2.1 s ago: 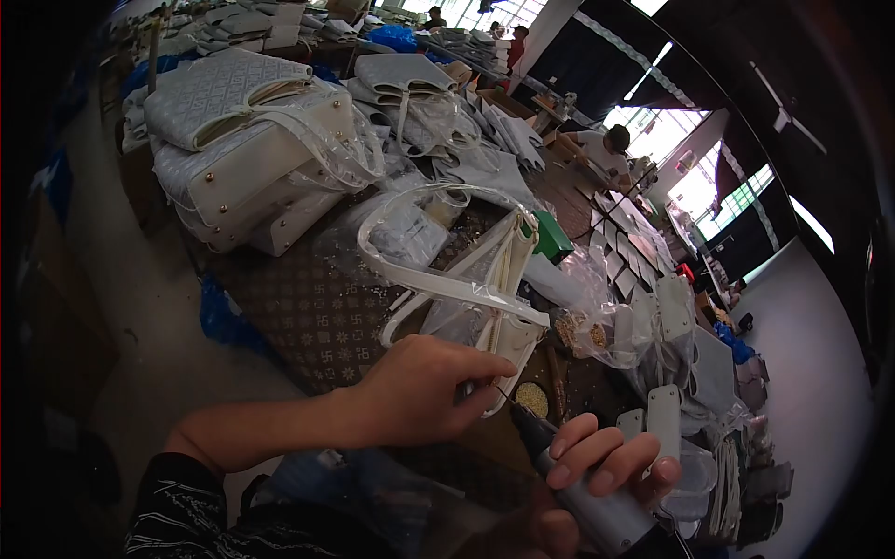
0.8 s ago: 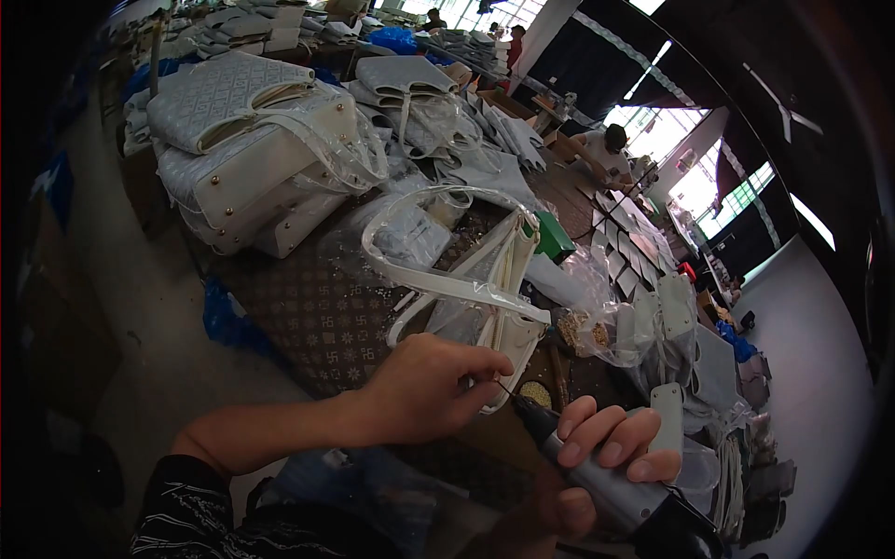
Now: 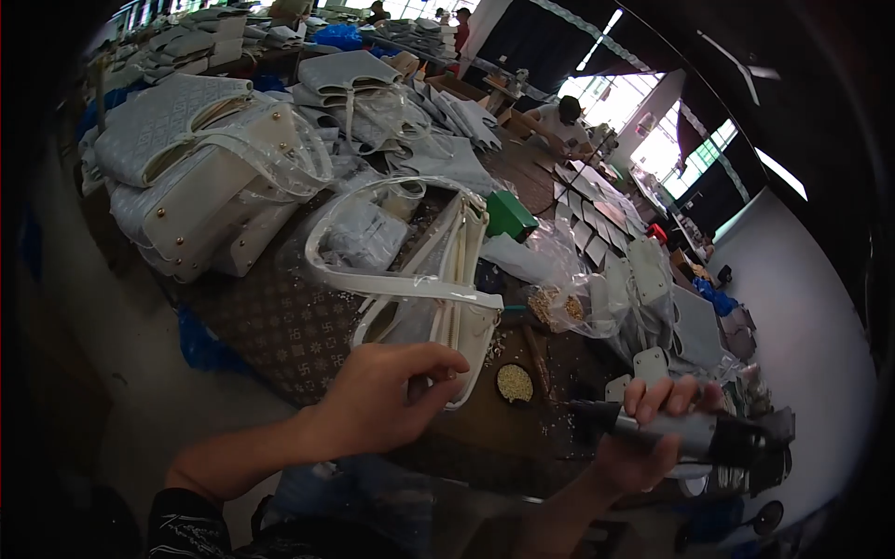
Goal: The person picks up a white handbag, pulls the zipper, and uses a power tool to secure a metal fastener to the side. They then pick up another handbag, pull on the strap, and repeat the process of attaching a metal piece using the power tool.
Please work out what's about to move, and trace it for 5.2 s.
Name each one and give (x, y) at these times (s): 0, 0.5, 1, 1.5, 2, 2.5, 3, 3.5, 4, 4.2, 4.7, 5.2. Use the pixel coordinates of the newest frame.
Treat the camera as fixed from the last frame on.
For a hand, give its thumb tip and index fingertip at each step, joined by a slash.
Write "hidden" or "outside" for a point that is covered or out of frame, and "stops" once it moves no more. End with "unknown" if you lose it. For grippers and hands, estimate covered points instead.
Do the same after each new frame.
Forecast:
white handbag: (436, 300) (495, 302) (500, 309) (653, 441) (823, 452) (687, 425) (680, 416) stops
silver and black electric screwdriver: (674, 433) (564, 392) (565, 403) stops
left hand: (458, 390)/(463, 373) (428, 393)/(421, 330) (494, 301)/(458, 240) (624, 330)/(648, 288) (841, 354)/(831, 379) (583, 408)/(586, 399) (389, 350)/(396, 338) (328, 316)/(332, 298) (309, 337)/(310, 330) stops
right hand: (667, 450)/(721, 393) (555, 389)/(579, 382) (508, 387)/(534, 354) (512, 427)/(604, 364) (785, 455)/(807, 434) (665, 457)/(678, 444) (674, 466)/(682, 455) (627, 351)/(631, 335) (699, 418)/(706, 407) (692, 408)/(699, 398) (692, 413)/(700, 404) (702, 436)/(709, 426)

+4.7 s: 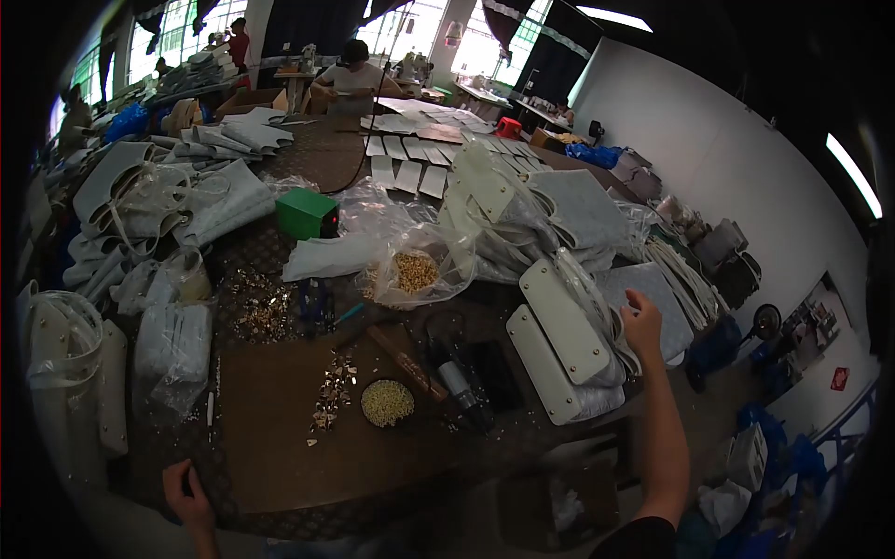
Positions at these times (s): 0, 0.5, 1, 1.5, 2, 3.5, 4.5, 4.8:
white handbag: (543, 198) (543, 198) (543, 198) (543, 198) (539, 195) (198, 413) (197, 382) (193, 379)
left hand: (186, 471)/(186, 465) (189, 471)/(187, 463) (193, 474)/(192, 468) (192, 474)/(189, 467) (184, 471)/(182, 465) outside/(159, 519) (207, 462)/(195, 450) (198, 443)/(188, 435)
right hand: (623, 308)/(628, 292) (649, 329)/(653, 313) (646, 333)/(649, 317) (575, 248)/(577, 237) (500, 177)/(523, 166) unknown

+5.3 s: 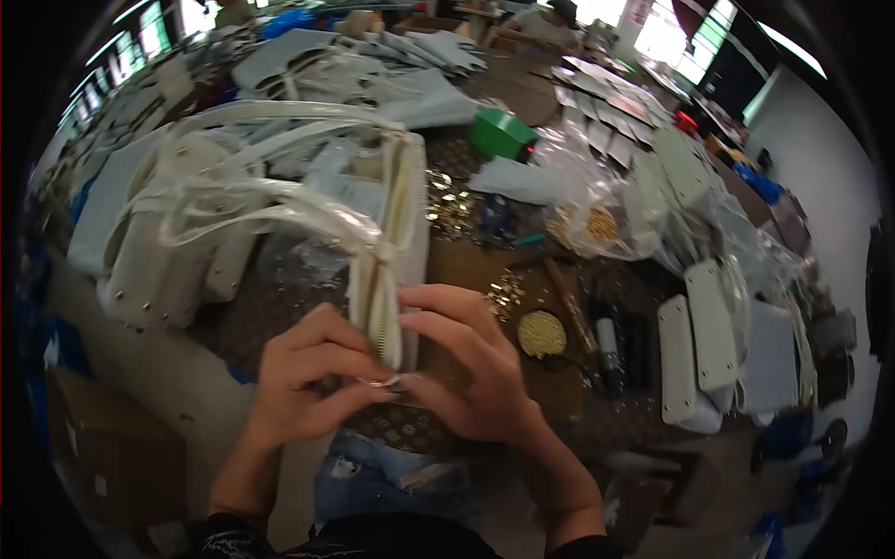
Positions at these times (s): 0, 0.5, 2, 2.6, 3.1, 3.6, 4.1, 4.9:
white handbag: (392, 252) (317, 258) (330, 278) (317, 285) (321, 283) (319, 278) (316, 286) (328, 287)
gold metal zipper-end fastener: (380, 382) (368, 368) (360, 338) (359, 337) (358, 337) (356, 344) (361, 340) hidden
left hand: (385, 393)/(382, 371) (359, 380)/(345, 371) (344, 361)/(337, 348) (339, 359)/(341, 346) (343, 349)/(340, 341) (344, 351)/(340, 340) (345, 353)/(340, 347) (354, 364)/(358, 350)
right hand: (407, 374)/(407, 319) (372, 385)/(361, 358) (371, 353)/(371, 347) (365, 354)/(373, 351) (373, 354)/(373, 343) (376, 355)/(361, 336) (366, 351)/(360, 335) (372, 346)/(378, 336)

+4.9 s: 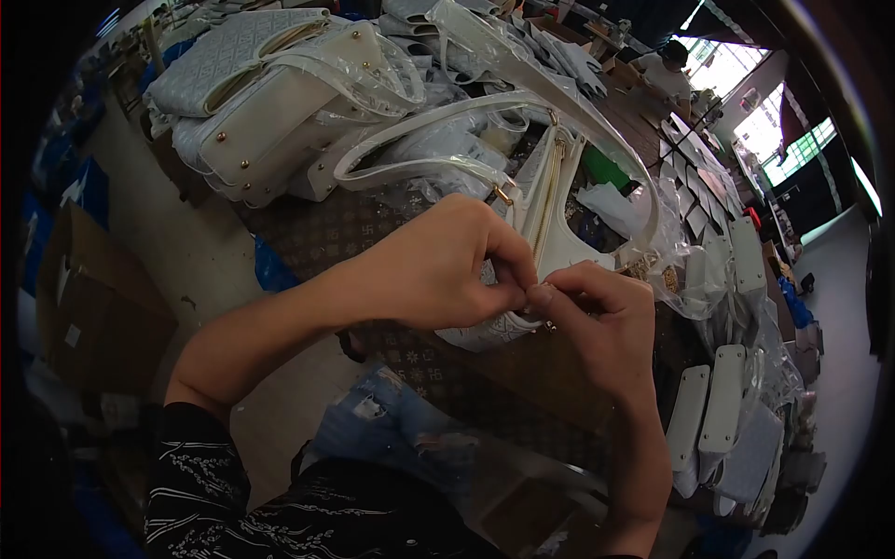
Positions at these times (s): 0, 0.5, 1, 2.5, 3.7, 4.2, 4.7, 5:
white handbag: (538, 231) (546, 232) (551, 232) (523, 211) (500, 217) (500, 211) (513, 209) (515, 209)
left hand: (520, 307)/(524, 295) (524, 305)/(538, 285) (527, 305)/(527, 289) (520, 311)/(526, 296) (529, 309)/(527, 297) (528, 307)/(519, 270) (523, 305)/(523, 274) (530, 304)/(526, 275)
right hand: (537, 297)/(539, 291) (541, 292)/(541, 295) (538, 296)/(547, 304) (558, 302)/(559, 284) stops

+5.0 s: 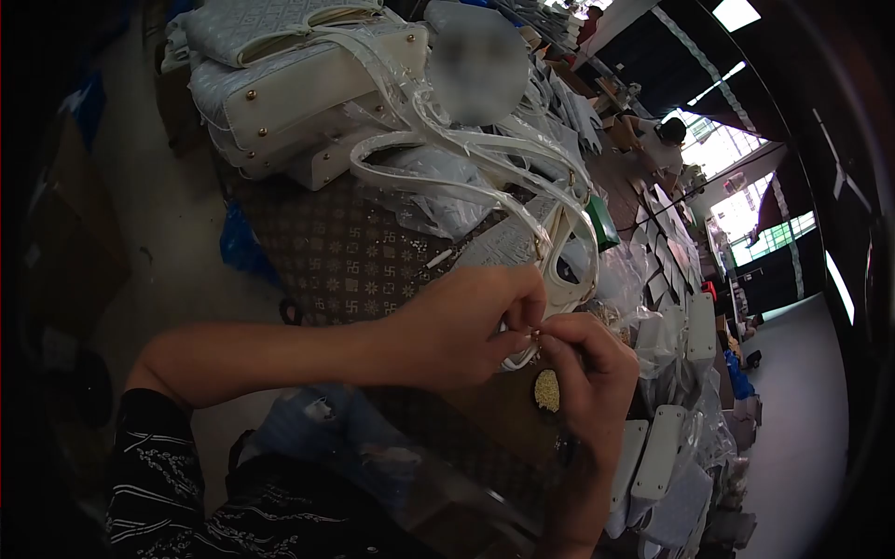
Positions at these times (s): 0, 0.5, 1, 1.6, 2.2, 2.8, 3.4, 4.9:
silver and black electric screwdriver: hidden hidden hidden hidden hidden (605, 429) (605, 429) (643, 453)
white handbag: (529, 256) (529, 253) (532, 254) (544, 266) (544, 263) (534, 271) (538, 259) (516, 281)
gold metal zipper-end fastener: (536, 334) (536, 336) (532, 333) (529, 335) hidden hidden hidden (487, 366)
left hand: (523, 344)/(528, 318) (521, 347)/(525, 318) (517, 343)/(522, 314) (517, 344)/(510, 316) (520, 346)/(518, 316) (513, 343)/(502, 311) (518, 338)/(496, 294) (432, 359)/(440, 285)
right hand: (548, 340)/(546, 331) (550, 341)/(547, 333) (545, 343)/(542, 331) (545, 341)/(543, 333) (541, 334)/(539, 329) (543, 335)/(542, 329) (531, 337)/(534, 332) (660, 456)/(657, 434)

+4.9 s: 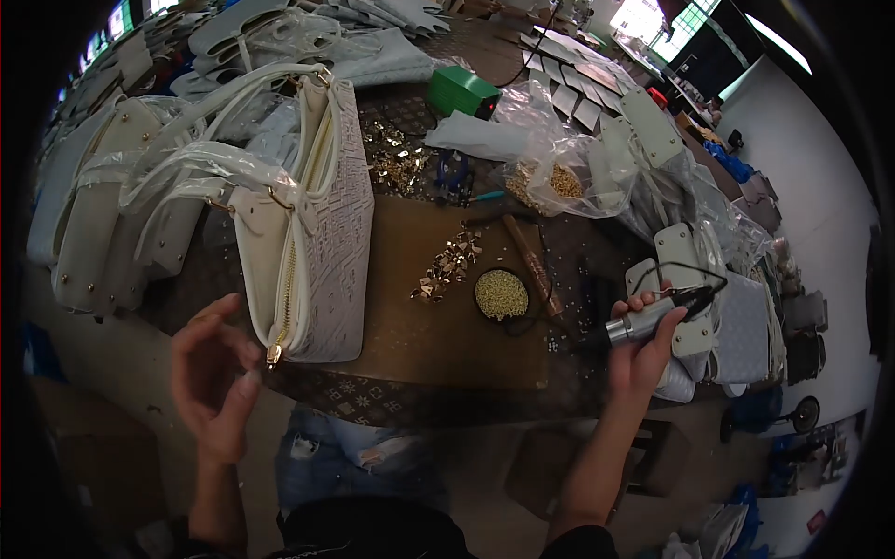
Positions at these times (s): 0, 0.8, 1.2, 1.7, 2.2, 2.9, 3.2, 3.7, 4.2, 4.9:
silver and black electric screwdriver: (646, 321) (592, 313) (599, 312) (579, 323) (566, 320) (562, 326) (557, 324) (559, 324) (557, 327) (559, 338)
left hand: (252, 381)/(210, 309) (307, 390)/(293, 369) (396, 418)/(390, 408) (470, 350)/(464, 330) (464, 349)/(459, 339) (456, 354)/(457, 339) (453, 353)/(454, 338) stops
right hand: (677, 310)/(659, 281) (595, 304)/(622, 290) (624, 309)/(636, 291) (620, 316)/(618, 295) (609, 315)/(607, 290) (612, 322)/(607, 293) (608, 321)/(601, 293) (612, 321)/(605, 291) (609, 327)/(607, 294) (608, 342)/(616, 301)

